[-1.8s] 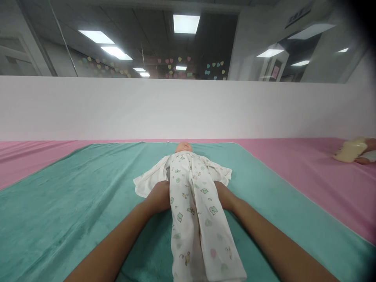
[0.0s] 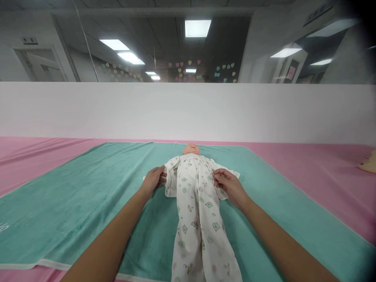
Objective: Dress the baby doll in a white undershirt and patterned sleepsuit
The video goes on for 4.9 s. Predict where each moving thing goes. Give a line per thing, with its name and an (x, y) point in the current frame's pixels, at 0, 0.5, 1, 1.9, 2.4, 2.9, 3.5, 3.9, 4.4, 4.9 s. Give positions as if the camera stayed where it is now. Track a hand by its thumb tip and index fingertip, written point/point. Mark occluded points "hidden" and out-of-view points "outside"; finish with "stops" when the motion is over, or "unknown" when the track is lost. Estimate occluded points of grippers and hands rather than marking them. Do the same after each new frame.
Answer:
left hand: (166, 166)/(166, 172) (174, 167)/(175, 174) (183, 183)/(191, 177) (193, 188)/(192, 190) (201, 194)/(201, 197) (201, 195)/(197, 202) (189, 181)/(191, 185) (192, 181)/(193, 177) (187, 178)/(193, 173) (191, 180)/(199, 175)
right hand: (217, 175)/(214, 176) (211, 182)/(221, 188) (210, 180)/(214, 187) (210, 178)/(210, 183) (204, 187)/(212, 192) (209, 188)/(216, 195) (203, 195)/(207, 199) (199, 178)/(204, 181) (201, 177)/(203, 179) (202, 174)/(203, 177)

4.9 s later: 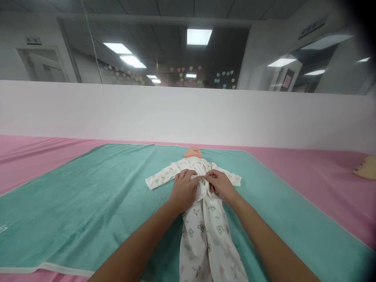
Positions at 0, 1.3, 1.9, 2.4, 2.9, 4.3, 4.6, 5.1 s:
white patterned baby shirt: (195, 172) (199, 178) (199, 182) (193, 182) stops
left hand: (196, 183)/(204, 177) (194, 181)/(193, 183) (202, 172)/(201, 173) (198, 177)/(198, 179) (198, 174)/(198, 178) (195, 177)/(198, 177) (195, 177)/(197, 178) (197, 175)/(197, 175)
right hand: (206, 176)/(207, 180) (210, 168)/(210, 172) (203, 175)/(203, 178) (200, 174)/(200, 178) (201, 173)/(202, 179) (200, 180)/(203, 180) (201, 177)/(202, 177) (201, 174)/(201, 174)

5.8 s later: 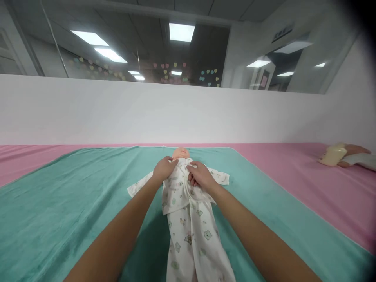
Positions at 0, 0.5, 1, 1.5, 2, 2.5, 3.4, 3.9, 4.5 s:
left hand: (176, 162)/(174, 162) (172, 159)/(172, 156) (178, 162)/(178, 159) (178, 162)/(180, 160) (180, 161)/(179, 165) (181, 160)/(178, 163) (182, 166)/(175, 168) stops

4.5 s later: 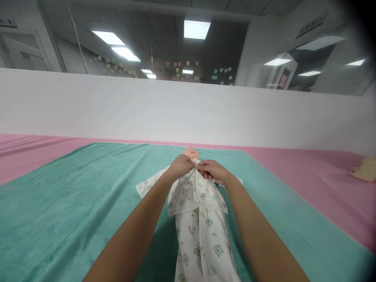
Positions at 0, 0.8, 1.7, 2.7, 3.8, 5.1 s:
left hand: (194, 168)/(188, 169) (193, 166)/(190, 169) (191, 169)/(185, 170) (192, 161)/(195, 164) (190, 165)/(193, 158) (188, 160)/(193, 161)
right hand: (198, 168)/(200, 172) (197, 167)/(200, 171) (198, 166)/(202, 170) (197, 162)/(195, 164) (197, 164)/(195, 161) (201, 163)/(198, 165)

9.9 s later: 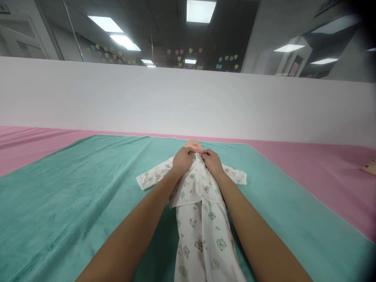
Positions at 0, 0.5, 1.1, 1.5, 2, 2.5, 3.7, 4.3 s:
left hand: (190, 153)/(195, 153) (191, 152)/(195, 153) (188, 154)/(191, 153) (177, 160)/(175, 162) (150, 172)/(141, 177) (139, 165)/(137, 162) (127, 170)/(131, 170) (153, 170)/(153, 161)
right hand: (204, 156)/(200, 154) (205, 156)/(200, 154) (205, 156)/(201, 154) (214, 160)/(212, 158) (241, 170)/(245, 177) (252, 166)/(252, 171) (256, 168)/(253, 174) (233, 169)/(231, 161)

